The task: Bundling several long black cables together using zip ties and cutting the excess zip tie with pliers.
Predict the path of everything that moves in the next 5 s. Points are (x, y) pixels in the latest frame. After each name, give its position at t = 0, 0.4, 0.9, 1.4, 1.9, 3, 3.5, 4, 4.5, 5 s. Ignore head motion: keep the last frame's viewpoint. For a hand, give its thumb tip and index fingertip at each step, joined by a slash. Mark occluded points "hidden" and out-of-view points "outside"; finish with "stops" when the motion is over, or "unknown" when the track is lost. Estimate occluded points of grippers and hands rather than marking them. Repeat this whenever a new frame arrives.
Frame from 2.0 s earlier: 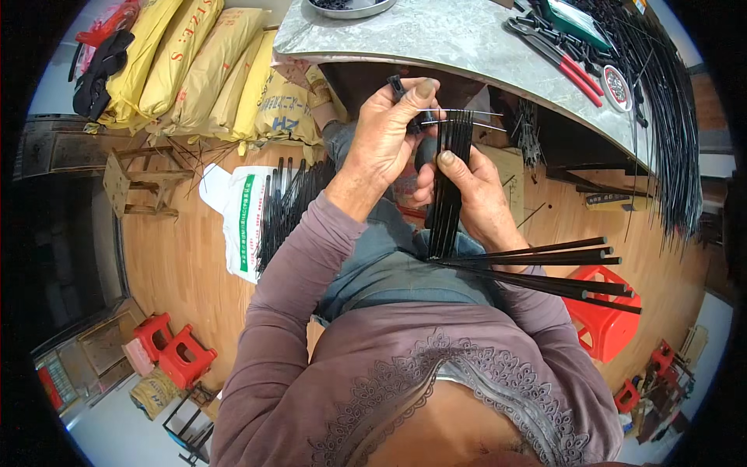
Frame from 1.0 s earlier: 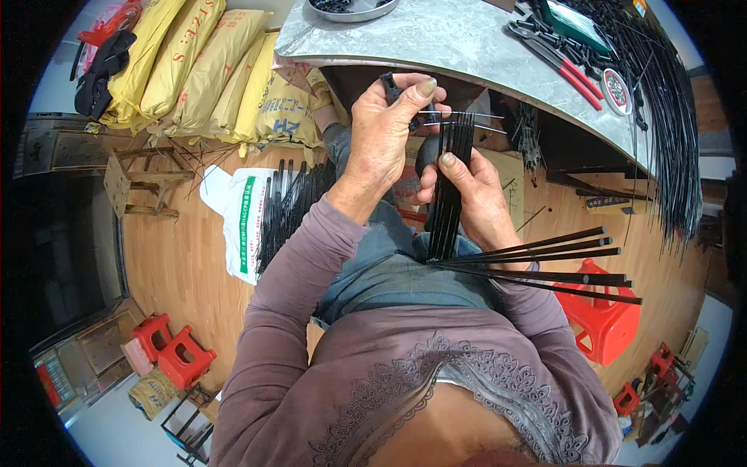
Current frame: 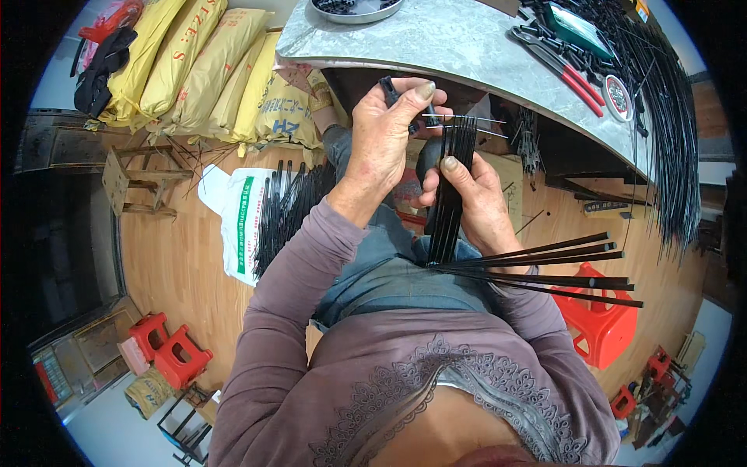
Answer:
black plastic sleeve: (393, 96) (398, 95) (395, 98) (396, 97) (396, 97) (396, 126) (394, 132) (400, 138) (398, 144) (398, 144)
thin metal tie wire: (463, 121) (465, 121) (464, 122) (464, 123) (464, 121) (471, 127) (447, 125) (454, 129) (459, 134) (461, 133)
left hand: (426, 87)/(428, 87) (429, 86)/(434, 84) (425, 93)/(426, 84) (429, 94)/(429, 86) (431, 98)/(431, 87) (438, 134)/(437, 120) (427, 139)/(432, 121) (434, 140)/(439, 126) stops
right hand: (449, 157)/(435, 157) (447, 157)/(436, 160) (446, 160)/(435, 161) (447, 161)/(436, 159) (449, 157)/(437, 158) (440, 166)/(429, 162) (435, 169)/(418, 171) (432, 173)/(420, 177) (445, 176)/(429, 184) (440, 175)/(434, 176)

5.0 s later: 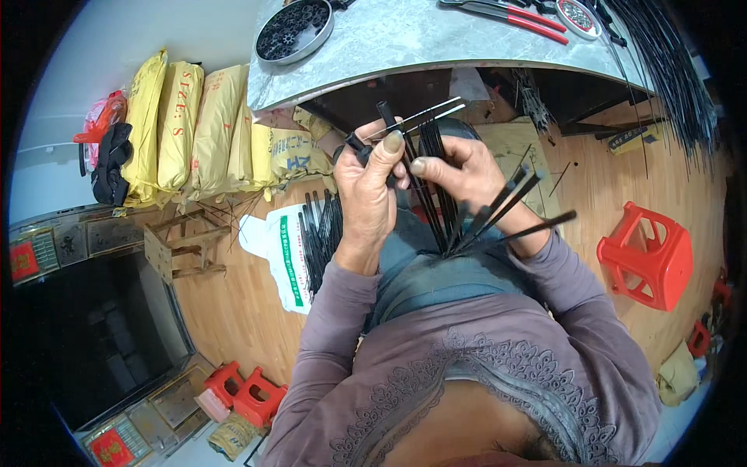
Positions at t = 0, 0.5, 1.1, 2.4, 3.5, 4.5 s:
black plastic sleeve: (363, 153) (368, 153) (368, 147) (381, 93) (378, 99) (376, 102)
thin metal tie wire: (420, 120) (407, 125) (418, 117) (405, 117) stops
left hand: (392, 137)/(395, 123) (402, 141)/(404, 124) (350, 118)/(384, 114) (388, 85)/(395, 72) (366, 86)/(391, 78) (399, 137)/(390, 116)
right hand: (416, 166)/(416, 168) (418, 168)/(409, 174) (405, 155)/(402, 133) (406, 145)/(403, 138) (401, 153)/(396, 133) (403, 148)/(394, 142)

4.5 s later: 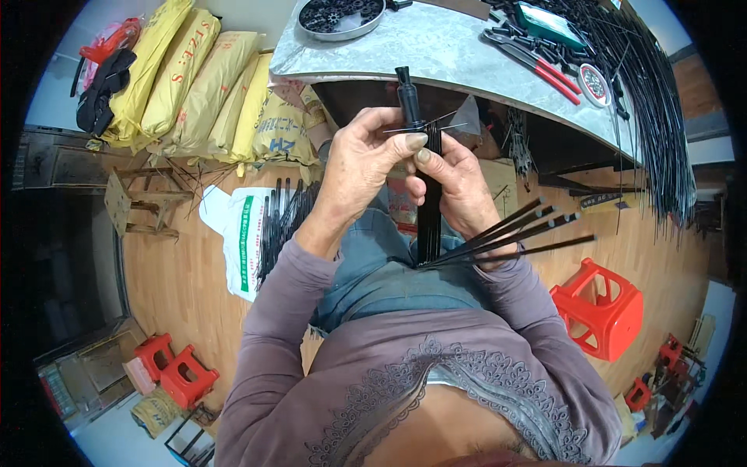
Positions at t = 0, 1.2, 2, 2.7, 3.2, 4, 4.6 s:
bundle of long black rods: (428, 225) (440, 220) (441, 204) (426, 195) (432, 198) (426, 201) (414, 204)
black plastic sleeve: (409, 102) (427, 109) (453, 87) (421, 85) (429, 89) (417, 91) (396, 87)
thin metal tie wire: (425, 126) (440, 137) (471, 117) (448, 118) (452, 120) (438, 121) (427, 126)
left hand: (422, 139)/(414, 119) (431, 149)/(436, 122) (448, 132)/(434, 116) (433, 124)/(425, 108) (426, 129)/(420, 107) (429, 129)/(417, 107) (412, 127)/(401, 105)
right hand: (419, 151)/(409, 144) (439, 162)/(413, 146) (438, 136)/(431, 119) (423, 144)/(432, 142) (426, 154)/(441, 165) (412, 153)/(440, 162) (399, 152)/(420, 151)

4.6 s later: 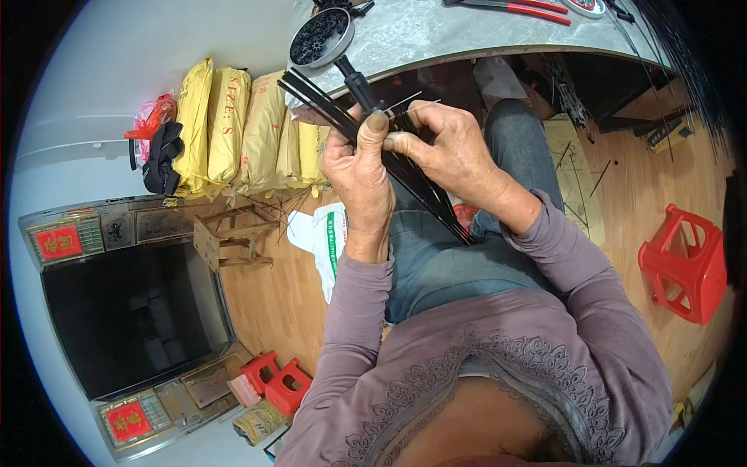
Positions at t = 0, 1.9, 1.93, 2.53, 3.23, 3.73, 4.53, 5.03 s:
black plastic sleeve: (360, 89) (377, 94) (377, 94) (378, 98) (375, 90) (370, 97) (367, 96) (364, 93)
left hand: (379, 116)/(370, 101) (399, 121)/(392, 105) (399, 121)/(393, 105) (404, 126)/(392, 111) (386, 120)/(381, 102) (385, 125)/(379, 105) (368, 116)/(401, 104) (364, 116)/(408, 112)
right hand: (389, 140)/(413, 132) (403, 148)/(412, 140) (403, 148)/(411, 141) (403, 152)/(437, 158) (402, 142)/(408, 140) (399, 137)/(414, 152) (390, 138)/(390, 111) (386, 144)/(377, 112)

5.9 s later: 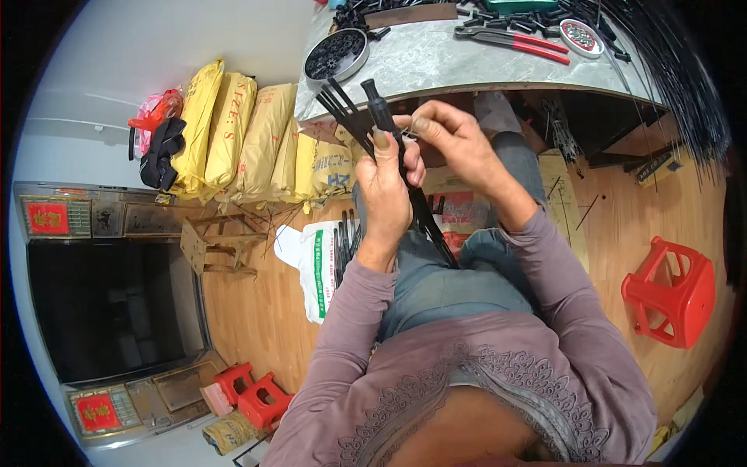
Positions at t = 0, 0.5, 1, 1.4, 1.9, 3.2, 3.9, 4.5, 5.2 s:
bundle of long black rods: (413, 196) (417, 196) (396, 194) (404, 193) (405, 193) (400, 207) (395, 209) (399, 204) (410, 201)
black plastic sleeve: (381, 112) (384, 117) (359, 119) (367, 110) (373, 108) (380, 117) (374, 121) (385, 119) (402, 114)
red-handled pliers: (512, 41) (506, 39) (493, 36) (458, 137) (455, 128) (450, 211) (464, 182) (455, 202) (463, 202)
left hand: (375, 131)/(407, 123) (392, 138)/(416, 133) (360, 138)/(391, 139) (366, 131)/(402, 134) (372, 130)/(407, 132) (371, 146)/(413, 157) (366, 145)/(409, 160) (371, 141)/(422, 161) (383, 134)/(434, 159)
right hand: (418, 124)/(410, 128) (510, 44)/(519, 40) (499, 53)/(509, 49) (495, 156)/(484, 127) (500, 137)/(479, 116) (495, 243)/(488, 248) (499, 220)/(492, 206) (494, 213)/(468, 198) (466, 210)/(491, 241)

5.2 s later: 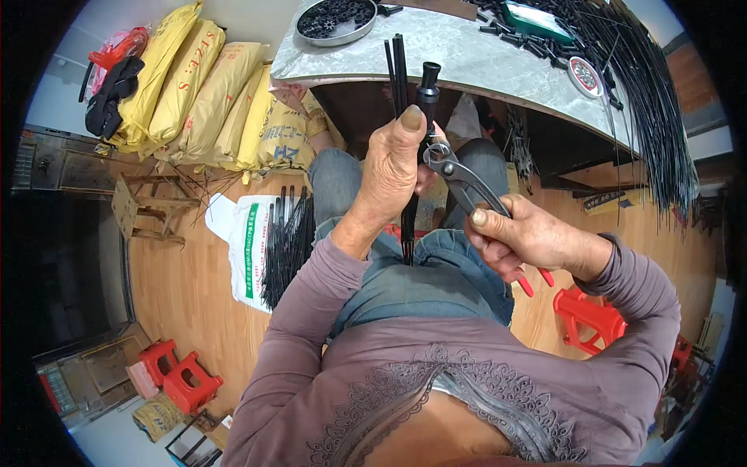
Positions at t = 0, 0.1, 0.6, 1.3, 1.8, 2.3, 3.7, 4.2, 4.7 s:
black plastic sleeve: (427, 95) (426, 94) (423, 92) (402, 88) (392, 85) (408, 94) (401, 88) (392, 89) (397, 97)
red-handled pliers: (482, 204) (481, 204) (490, 192) (476, 166) (481, 125) (466, 154) (466, 165) (480, 164) (477, 188)
left hand: (408, 110)/(441, 151) (410, 109)/(441, 149) (408, 105)/(436, 144) (390, 103)/(427, 128) (394, 96)/(410, 137) (387, 103)/(420, 153) (425, 103)/(424, 130) (408, 104)/(426, 125) (386, 109)/(425, 133)
right hand: (469, 211)/(482, 246) (465, 214)/(479, 247) (480, 207)/(493, 232) (474, 187)/(485, 178) (514, 140)/(512, 119) (473, 172)/(487, 156) (470, 191)/(488, 176) (493, 189)/(486, 164) (503, 221)/(496, 213)

